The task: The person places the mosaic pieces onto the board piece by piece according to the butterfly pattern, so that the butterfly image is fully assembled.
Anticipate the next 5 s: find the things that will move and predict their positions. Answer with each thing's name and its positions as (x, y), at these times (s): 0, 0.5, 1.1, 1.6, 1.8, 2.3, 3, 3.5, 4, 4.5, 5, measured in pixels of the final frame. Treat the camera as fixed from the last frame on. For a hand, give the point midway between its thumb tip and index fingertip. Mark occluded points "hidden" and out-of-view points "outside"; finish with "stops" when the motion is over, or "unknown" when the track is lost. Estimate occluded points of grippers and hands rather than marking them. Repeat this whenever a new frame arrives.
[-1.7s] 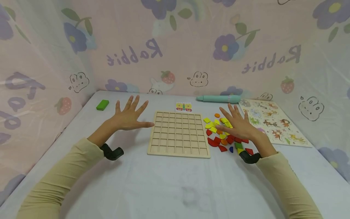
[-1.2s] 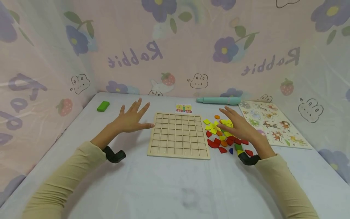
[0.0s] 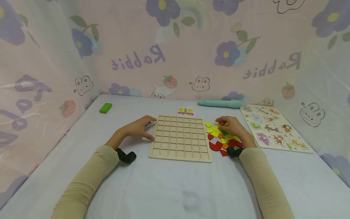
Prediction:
yellow rounded mosaic piece: (218, 126) (218, 126) (219, 125) (194, 117) (177, 118) (163, 122) stops
right hand: (220, 125) (220, 126) (220, 125) (195, 117) (179, 119) (164, 123) (161, 123) (161, 122) (162, 123) (187, 110) (209, 121)

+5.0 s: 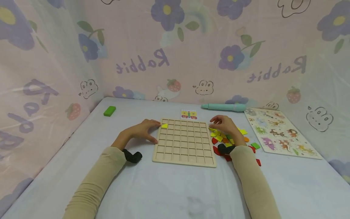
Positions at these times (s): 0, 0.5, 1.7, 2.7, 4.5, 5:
yellow square mosaic piece: (212, 129) (211, 128) (172, 126) stops
right hand: (212, 124) (213, 129) (172, 126) (176, 123) (213, 133) (213, 131)

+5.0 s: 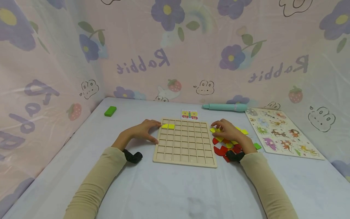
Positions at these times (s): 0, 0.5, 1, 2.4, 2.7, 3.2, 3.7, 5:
yellow rounded mosaic piece: (213, 130) (213, 129) (190, 123) (178, 127) stops
orange round mosaic piece: (224, 124) (224, 124) (224, 124) hidden hidden (223, 122) (205, 118) (184, 126)
right hand: (214, 131) (214, 130) (191, 124) (201, 119) (219, 117) (224, 123) (205, 119) (185, 126)

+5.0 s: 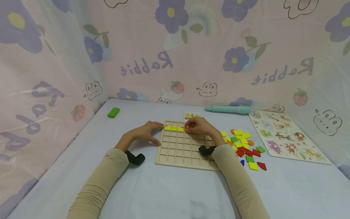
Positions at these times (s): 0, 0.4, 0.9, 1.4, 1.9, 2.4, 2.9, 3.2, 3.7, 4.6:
yellow rounded mosaic piece: hidden hidden (228, 138) (228, 137) (226, 134) (225, 133) (203, 127) (195, 129) stops
right hand: (188, 128) (212, 120) (234, 128) (231, 136) (229, 137) (226, 134) (205, 128) (197, 130) (196, 131) (207, 126)

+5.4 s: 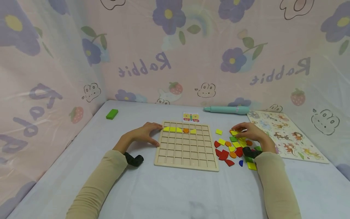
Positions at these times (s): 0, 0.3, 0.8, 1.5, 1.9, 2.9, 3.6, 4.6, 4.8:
yellow square mosaic piece: (234, 133) (234, 133) (218, 124) (198, 127) (200, 131) stops
right hand: (236, 133) (236, 133) (220, 125) (200, 128) (201, 132) (217, 126) (241, 131) (243, 136) (242, 137)

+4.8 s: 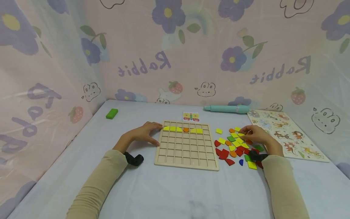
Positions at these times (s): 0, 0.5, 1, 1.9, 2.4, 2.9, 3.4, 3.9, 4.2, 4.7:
yellow rounded mosaic piece: (241, 134) (238, 129) (213, 125) (206, 131) stops
yellow square mosaic piece: (238, 129) (238, 129) (238, 129) (238, 129) (238, 129) (238, 129) (238, 129) (233, 125) (200, 117) (170, 124)
right hand: (242, 136) (240, 132) (215, 126) (207, 132) (208, 132) (226, 122) (239, 129) (233, 125) (201, 118) (171, 125)

